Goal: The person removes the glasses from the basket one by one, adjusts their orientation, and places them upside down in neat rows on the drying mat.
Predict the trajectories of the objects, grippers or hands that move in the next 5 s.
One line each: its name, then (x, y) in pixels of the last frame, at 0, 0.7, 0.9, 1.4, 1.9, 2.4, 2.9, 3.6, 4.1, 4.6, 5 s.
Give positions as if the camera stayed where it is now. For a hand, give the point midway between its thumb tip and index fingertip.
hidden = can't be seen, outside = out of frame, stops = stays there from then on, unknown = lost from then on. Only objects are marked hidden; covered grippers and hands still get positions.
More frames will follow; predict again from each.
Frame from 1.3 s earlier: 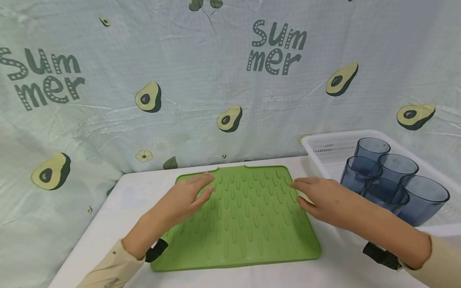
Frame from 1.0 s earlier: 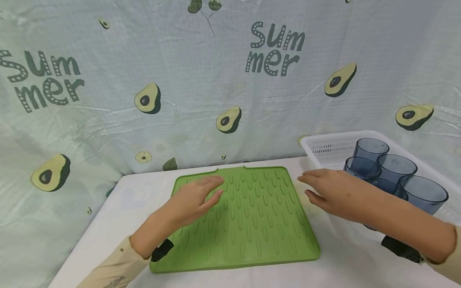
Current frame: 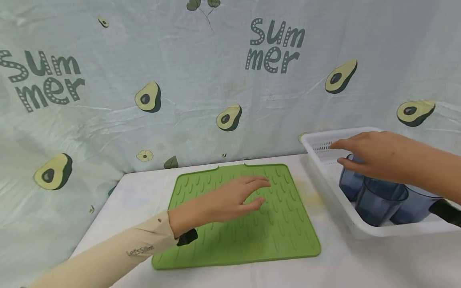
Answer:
blue translucent glass: (369, 151) (369, 151) (369, 151) (369, 151) (369, 151) (369, 151) (369, 151) (363, 147) (360, 147) (355, 142) (355, 141)
left hand: (265, 192) (293, 187) (294, 187) (294, 176) (300, 158) (304, 139) (304, 128) (317, 134) (321, 136) (322, 138) (329, 134)
right hand: (332, 158) (353, 138) (356, 134) (361, 123) (365, 122) (359, 125) (362, 137) (359, 142) (355, 144) (350, 133) (350, 130)

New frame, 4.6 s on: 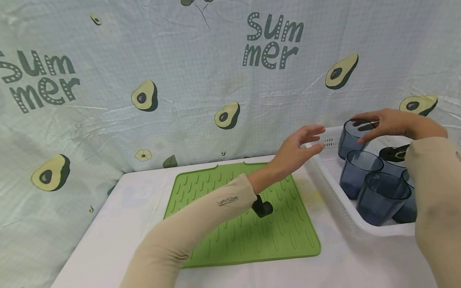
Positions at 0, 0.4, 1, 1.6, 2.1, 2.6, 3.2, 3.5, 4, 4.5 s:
blue translucent glass: (355, 140) (355, 138) (359, 133) (363, 129) (361, 126) (357, 126) (342, 125) (335, 123) (332, 124) (326, 131)
left hand: (321, 136) (328, 132) (326, 133) (316, 141) (313, 146) (310, 147) (307, 147) (305, 144) (301, 138) (297, 146)
right hand: (351, 130) (351, 127) (356, 121) (362, 116) (357, 113) (352, 118) (347, 113) (344, 114) (346, 113) (341, 117)

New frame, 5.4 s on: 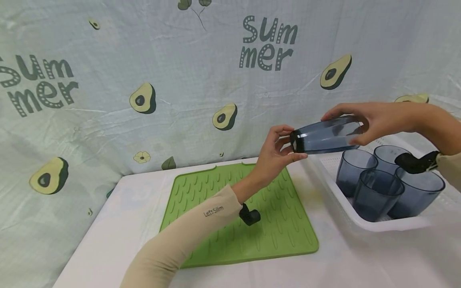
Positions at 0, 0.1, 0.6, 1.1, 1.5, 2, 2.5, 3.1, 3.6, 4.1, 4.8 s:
blue translucent glass: (326, 136) (325, 136) (313, 134) (312, 135) (311, 134) (302, 137) (294, 142) (267, 146) (250, 154) (226, 164) (205, 167)
left hand: (296, 143) (295, 140) (298, 129) (307, 132) (306, 131) (299, 132) (294, 137) (269, 141) (251, 149) (227, 157) (204, 159)
right hand: (331, 132) (331, 134) (318, 138) (313, 138) (310, 137) (305, 137) (317, 136) (339, 139) (351, 138) (366, 138) (378, 147)

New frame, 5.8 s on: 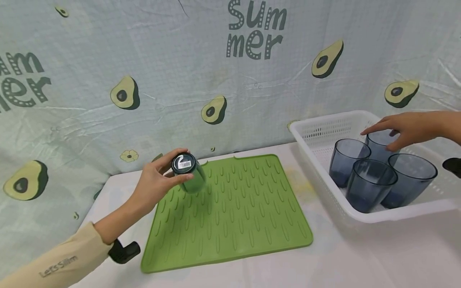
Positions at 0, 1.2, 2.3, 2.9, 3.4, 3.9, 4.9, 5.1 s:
blue translucent glass: (189, 171) (172, 167) stops
blue translucent glass: (381, 148) (381, 148) (381, 148) (381, 148) (378, 146) (376, 139) (372, 128) (375, 125)
left hand: (188, 162) (170, 153) stops

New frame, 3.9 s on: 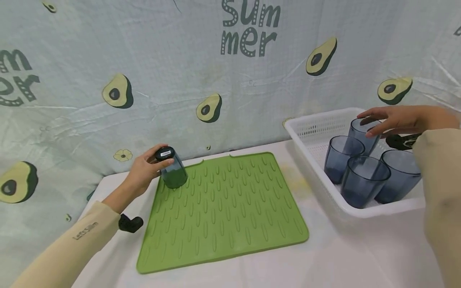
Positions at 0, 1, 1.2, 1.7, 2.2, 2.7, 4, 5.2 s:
blue translucent glass: (368, 136) (364, 125) (367, 122) (371, 113) (369, 112) (369, 112) (358, 109) (346, 106)
left hand: (167, 151) (167, 152) (167, 152) (167, 151) (166, 151) (166, 151) (179, 150) (207, 155)

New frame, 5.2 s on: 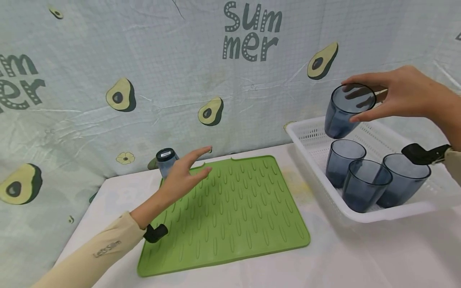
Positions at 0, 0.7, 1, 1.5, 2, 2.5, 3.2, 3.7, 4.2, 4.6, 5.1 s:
blue translucent glass: (347, 110) (340, 116) (333, 118) (326, 120) (321, 120) (320, 120) (320, 120) (312, 114) (302, 115) (298, 121) (291, 120)
left hand: (208, 158) (225, 159) (241, 157) (258, 152) (273, 144) (292, 142) (294, 143) (282, 137) (267, 123) (263, 117) (262, 113)
right hand: (347, 104) (338, 112) (331, 115) (324, 119) (320, 118) (321, 116) (324, 114) (323, 105) (322, 111) (311, 124) (303, 124)

